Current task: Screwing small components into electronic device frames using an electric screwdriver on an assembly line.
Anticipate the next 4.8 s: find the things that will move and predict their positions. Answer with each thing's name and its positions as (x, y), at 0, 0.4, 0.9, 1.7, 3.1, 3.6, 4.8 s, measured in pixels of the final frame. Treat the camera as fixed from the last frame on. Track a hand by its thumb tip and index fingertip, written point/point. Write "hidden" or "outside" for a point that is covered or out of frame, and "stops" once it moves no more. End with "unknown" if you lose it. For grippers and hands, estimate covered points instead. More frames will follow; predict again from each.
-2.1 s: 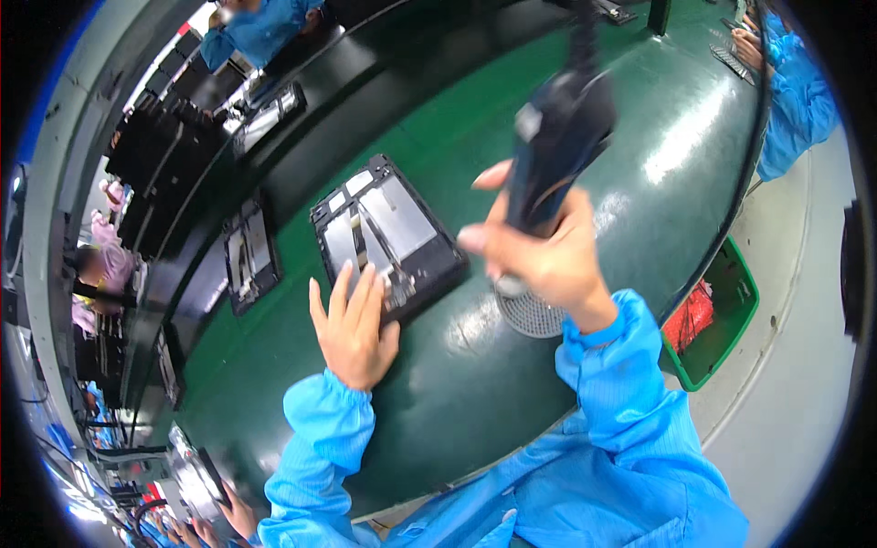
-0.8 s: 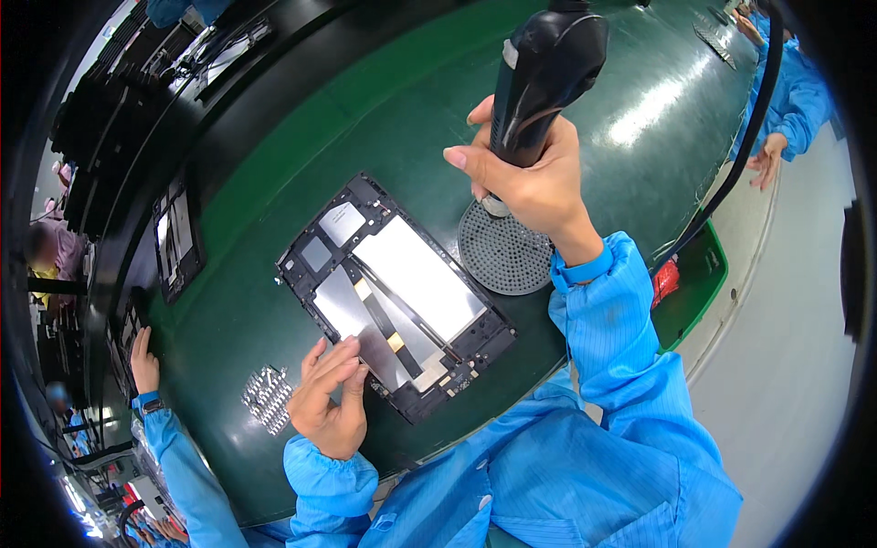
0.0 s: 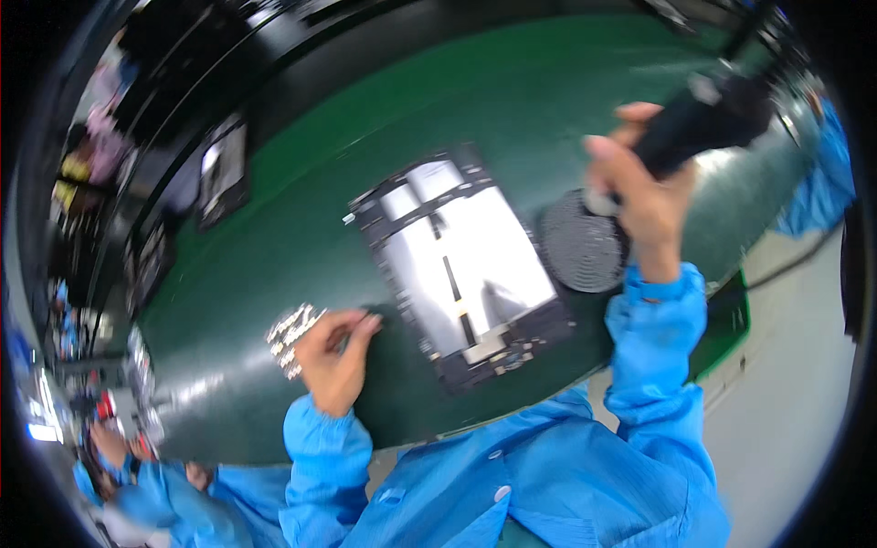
black electric screwdriver: (689, 126) (641, 153) (399, 143) (370, 159) (377, 166) (350, 123) (354, 138)
left hand: (370, 322)/(363, 316) (394, 277)/(390, 273) (399, 257)/(389, 255) (401, 257)/(395, 258) (404, 297)/(396, 285) (418, 304)/(392, 286) (421, 305)/(397, 289)
right hand: (595, 142)/(616, 112) (516, 183)/(547, 116) (323, 247)/(319, 192) (321, 249)/(319, 208) (312, 271)/(311, 220) (300, 235)/(302, 191) (310, 239)/(308, 204)

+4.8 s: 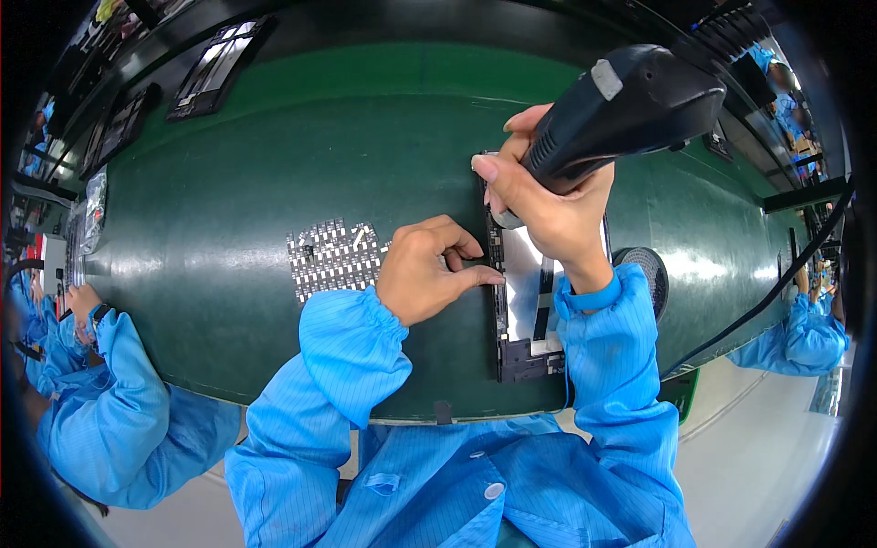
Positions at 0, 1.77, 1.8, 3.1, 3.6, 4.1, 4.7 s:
black electric screwdriver: (610, 121) (670, 215) (671, 215) (665, 202) (681, 216) (599, 198) (565, 194)
black tablet frame with silver panels: (537, 270) (473, 33) (473, 32) (341, 30) stops
left hand: (495, 282)/(471, 255) (458, 96)/(439, 53) (459, 96)/(436, 54) (349, 244)/(344, 225) (434, 259)/(436, 249) (504, 234)/(508, 229) (520, 218)/(500, 183)
right hand: (481, 164)/(502, 131) (584, 216)/(609, 190) (583, 217)/(609, 189) (594, 213)/(640, 167) (611, 223)/(646, 172) (572, 233)/(595, 193) (557, 232)/(572, 195)

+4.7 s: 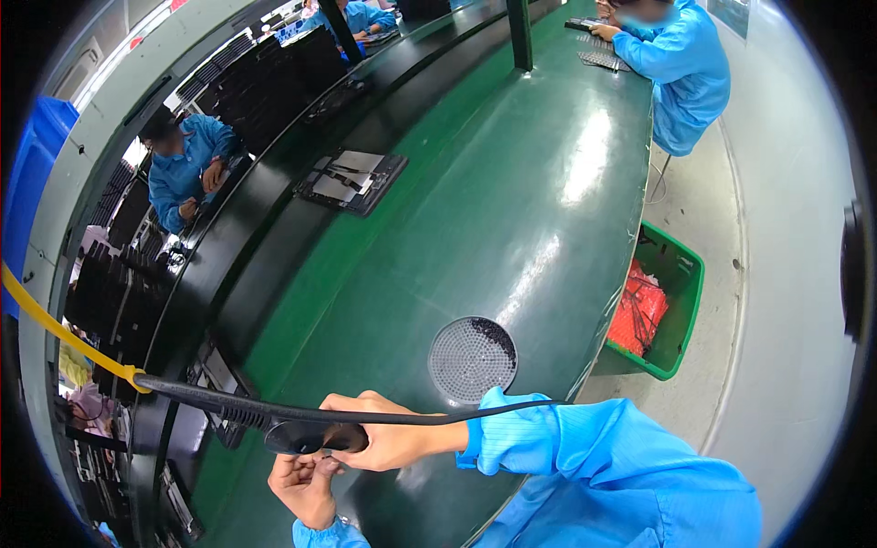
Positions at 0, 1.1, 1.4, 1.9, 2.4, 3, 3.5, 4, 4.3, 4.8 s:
black electric screwdriver: (315, 437) (316, 414) (331, 458) (334, 460) (331, 439) (427, 278) (434, 254) (427, 256) (417, 260) (421, 270)
black tablet frame with silver panels: (352, 181) (352, 181) (352, 181) (340, 198) (316, 243) (394, 432) (415, 435) (415, 430) (417, 438) (417, 438)
left hand: (331, 454)/(311, 446) (299, 465)/(282, 434) (337, 397)/(302, 368) (346, 252)/(315, 221) (306, 310)/(297, 280) (441, 508)/(421, 483) (493, 508)/(461, 495) (491, 509)/(464, 496) (426, 512)/(427, 500) (375, 509)/(367, 502)
right hand: (335, 454)/(320, 430) (332, 460)/(317, 418) (358, 486)/(327, 443) (363, 468)/(341, 445) (354, 453)/(342, 434) (450, 245)/(382, 292) (452, 256)/(401, 277) (443, 263)/(399, 277) (431, 269)/(396, 280) (431, 277)/(399, 286)

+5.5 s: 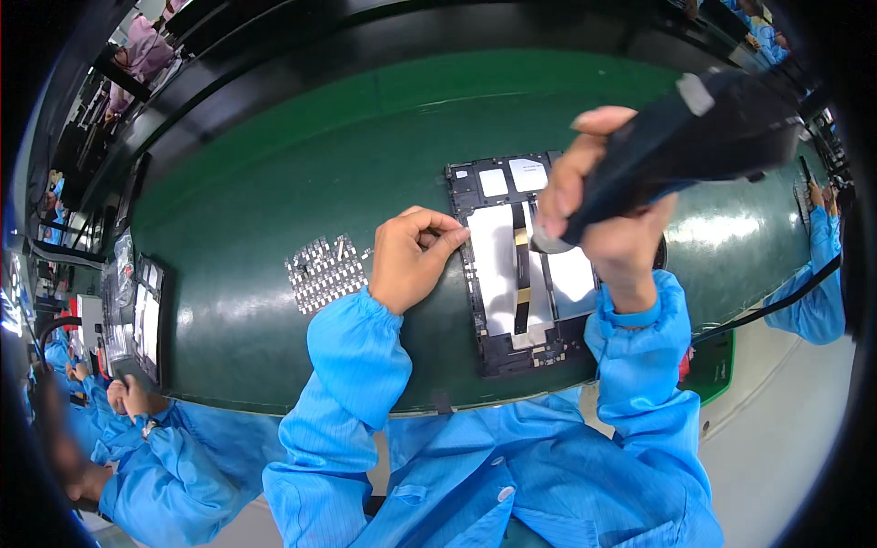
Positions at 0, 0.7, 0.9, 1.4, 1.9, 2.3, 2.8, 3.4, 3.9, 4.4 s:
black electric screwdriver: (671, 144) (562, 115) (565, 116) (572, 112) (545, 112) (538, 112) (534, 134) (535, 128) (744, 158) (732, 163)
left hand: (461, 236)/(456, 230) (469, 235)/(463, 238) (465, 233)/(460, 235) (467, 234)/(465, 237) (463, 235)/(460, 234) (463, 235)/(455, 235) (464, 236)/(457, 234) (374, 256)/(366, 247) (374, 250)/(367, 243) (430, 228)/(426, 226)
right hand: (556, 206)/(574, 116) (457, 173)/(480, 130) (459, 170)/(484, 126) (451, 172)/(475, 129) (428, 182)/(451, 129) (425, 181)/(447, 132) (418, 207)/(436, 161) (427, 191)/(447, 124) (671, 145)/(691, 130) (674, 150)/(692, 144)

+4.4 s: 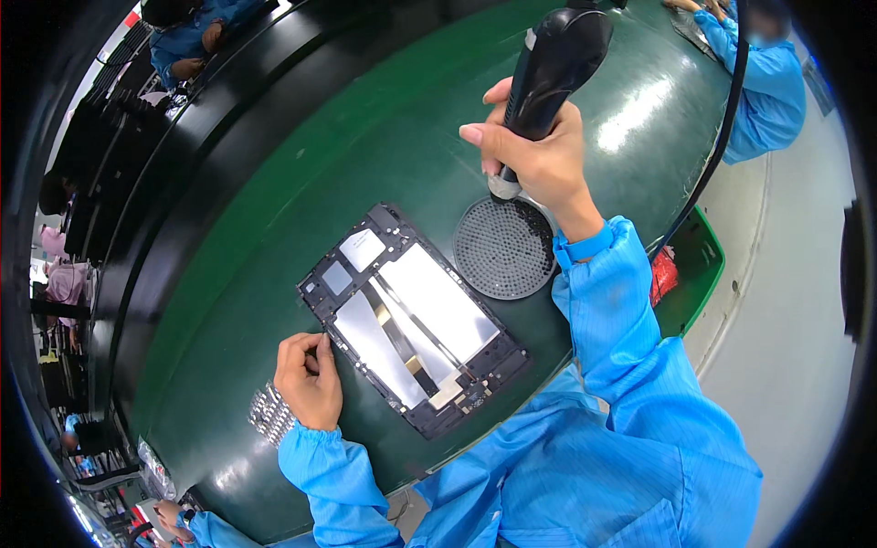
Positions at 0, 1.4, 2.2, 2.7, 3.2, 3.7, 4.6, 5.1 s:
black electric screwdriver: (548, 85) (562, 89) (597, 91) (599, 94) (593, 89) (520, 83) (523, 102) (519, 97)
left hand: (324, 340)/(320, 341) (320, 340)/(329, 323) (474, 218)/(467, 209) (473, 211)/(467, 209) (446, 214)/(452, 201) (310, 332)/(303, 318) (320, 342)/(311, 338) (337, 347)/(329, 342)
right hand: (467, 132)/(488, 102) (472, 152)/(490, 111) (501, 151)/(516, 106) (499, 146)/(522, 99) (500, 139)/(518, 96) (444, 143)/(464, 114) stops

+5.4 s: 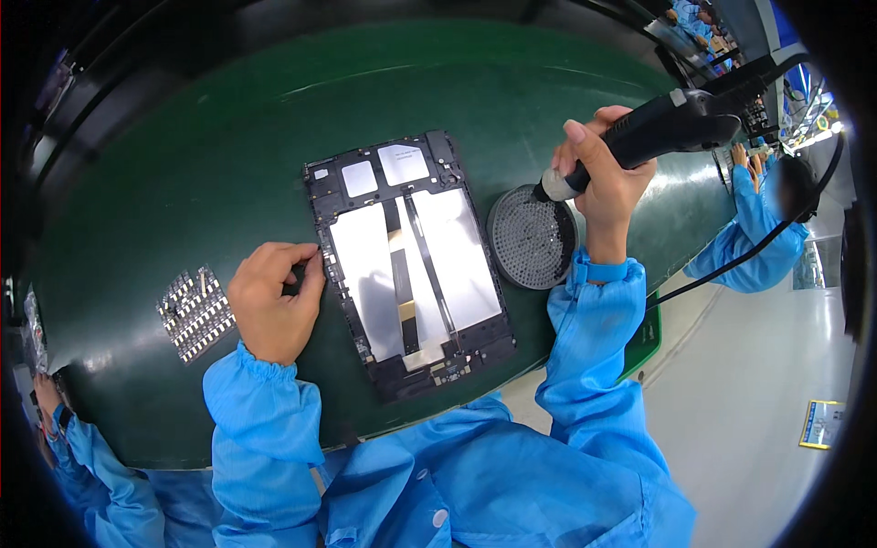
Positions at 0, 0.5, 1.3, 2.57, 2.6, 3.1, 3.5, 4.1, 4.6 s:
black electric screwdriver: (644, 137) (653, 144) (480, 104) (324, 122) (325, 125) (430, 100) (633, 145) (565, 158) (564, 143)
black tablet frame with silver panels: (406, 263) (406, 263) (406, 263) (406, 263) (406, 263) (406, 263) (406, 263) (305, 33) outside
left hand: (315, 261)/(312, 252) (312, 262)/(308, 251) (322, 257)/(321, 249) (327, 253)/(325, 248) (327, 253)/(324, 248) (298, 240)/(298, 230) (304, 269)/(304, 241) (295, 112)/(284, 97) (390, 238)/(396, 217)
right hand: (571, 126)/(597, 112) (582, 131)/(611, 112) (366, 155)/(400, 91) (256, 194)/(269, 124) (258, 200)/(266, 131) (285, 175)/(316, 104) (531, 116)/(567, 93) (461, 172)/(487, 144) (451, 169)/(476, 141)

